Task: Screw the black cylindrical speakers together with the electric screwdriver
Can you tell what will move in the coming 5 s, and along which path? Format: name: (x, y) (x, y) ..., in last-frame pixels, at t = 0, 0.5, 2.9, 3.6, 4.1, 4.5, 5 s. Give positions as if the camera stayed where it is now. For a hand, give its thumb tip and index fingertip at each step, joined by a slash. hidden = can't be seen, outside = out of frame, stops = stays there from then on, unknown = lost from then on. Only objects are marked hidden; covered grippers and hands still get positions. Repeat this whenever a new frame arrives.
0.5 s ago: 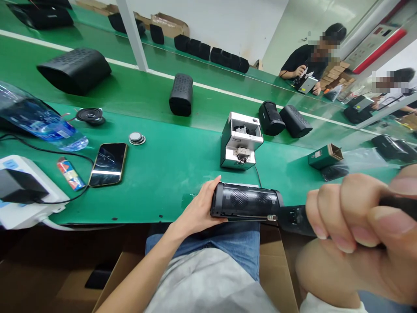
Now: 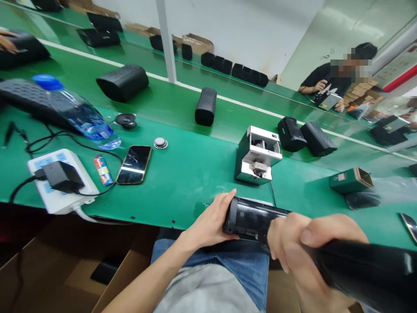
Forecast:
black electric screwdriver: (345, 263) (337, 253) hidden (357, 117) outside outside outside
left hand: (236, 237)/(235, 189) (235, 239)/(236, 189) (229, 228)/(233, 188) (230, 231)/(234, 190) (231, 230)/(234, 189) (233, 228)/(235, 188) (228, 227)/(232, 189)

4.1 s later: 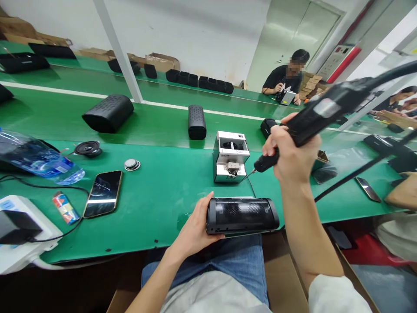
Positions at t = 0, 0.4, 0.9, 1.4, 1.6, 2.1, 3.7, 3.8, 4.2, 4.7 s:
black electric screwdriver: (309, 123) (397, 218) (360, 224) (367, 228) (364, 223) hidden hidden hidden (345, 140) outside
right hand: (273, 129)/(285, 125) (358, 208)/(404, 197) (305, 208)/(323, 212) (307, 211)/(315, 215) (306, 209)/(319, 217) unknown

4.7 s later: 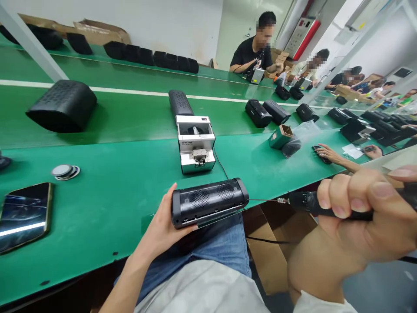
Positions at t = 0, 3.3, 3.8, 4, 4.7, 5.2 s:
black electric screwdriver: (358, 200) (236, 146) (236, 147) (233, 144) (244, 145) (293, 111)
black cylindrical speaker: (210, 203) (145, 103) stops
black cylindrical speaker: (62, 106) (62, 106) (130, 145) (155, 159) (211, 191) (211, 204)
left hand: (193, 220)/(176, 184) (88, 99)/(77, 98) unknown
right hand: (356, 192)/(399, 182) (234, 135)/(231, 137) (234, 132)/(232, 137) (232, 128)/(229, 134) (242, 130)/(240, 136) (274, 111)/(287, 96)

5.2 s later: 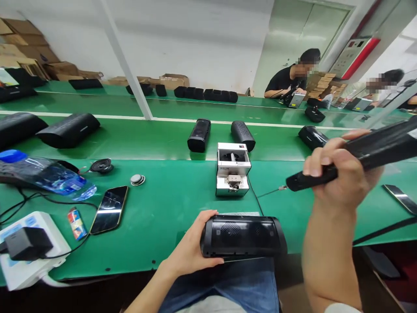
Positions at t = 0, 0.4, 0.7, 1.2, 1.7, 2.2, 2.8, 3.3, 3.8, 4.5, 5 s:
black electric screwdriver: (355, 156) (284, 131) (271, 124) (267, 144) (254, 153) (304, 146) (281, 137) (275, 133) (263, 123) (266, 141) (240, 149)
left hand: (219, 260)/(215, 213) (223, 261)/(211, 206) (222, 258)/(213, 207) (225, 260)/(214, 206) (227, 264)/(216, 207) stops
right hand: (326, 153)/(344, 139) (251, 138)/(259, 135) (247, 131)/(254, 126) (233, 138)/(248, 136) (229, 148)/(240, 141) (310, 119)/(319, 109) (249, 138)/(259, 138) (246, 137)/(253, 133) (234, 130)/(246, 126) (239, 141)/(252, 133) (211, 151)/(221, 143)

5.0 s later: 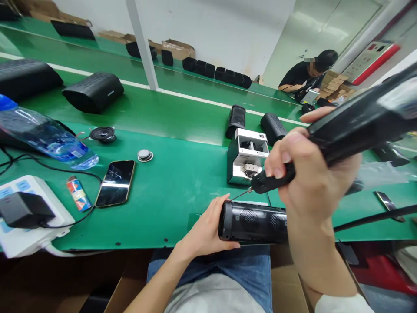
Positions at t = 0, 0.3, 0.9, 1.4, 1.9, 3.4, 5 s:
black electric screwdriver: (339, 135) (268, 155) (249, 160) (412, 113) (337, 114) (341, 117) hidden
left hand: (236, 248)/(230, 196) (231, 237)/(225, 198) (233, 234)/(223, 198) (231, 241)/(226, 196) (232, 243)/(226, 196) (235, 244)/(227, 196) unknown
right hand: (280, 133)/(301, 125) (224, 163)/(245, 156) (213, 174)/(237, 167) (331, 116)/(345, 116) (295, 121)/(304, 118) (292, 126)/(307, 123) unknown

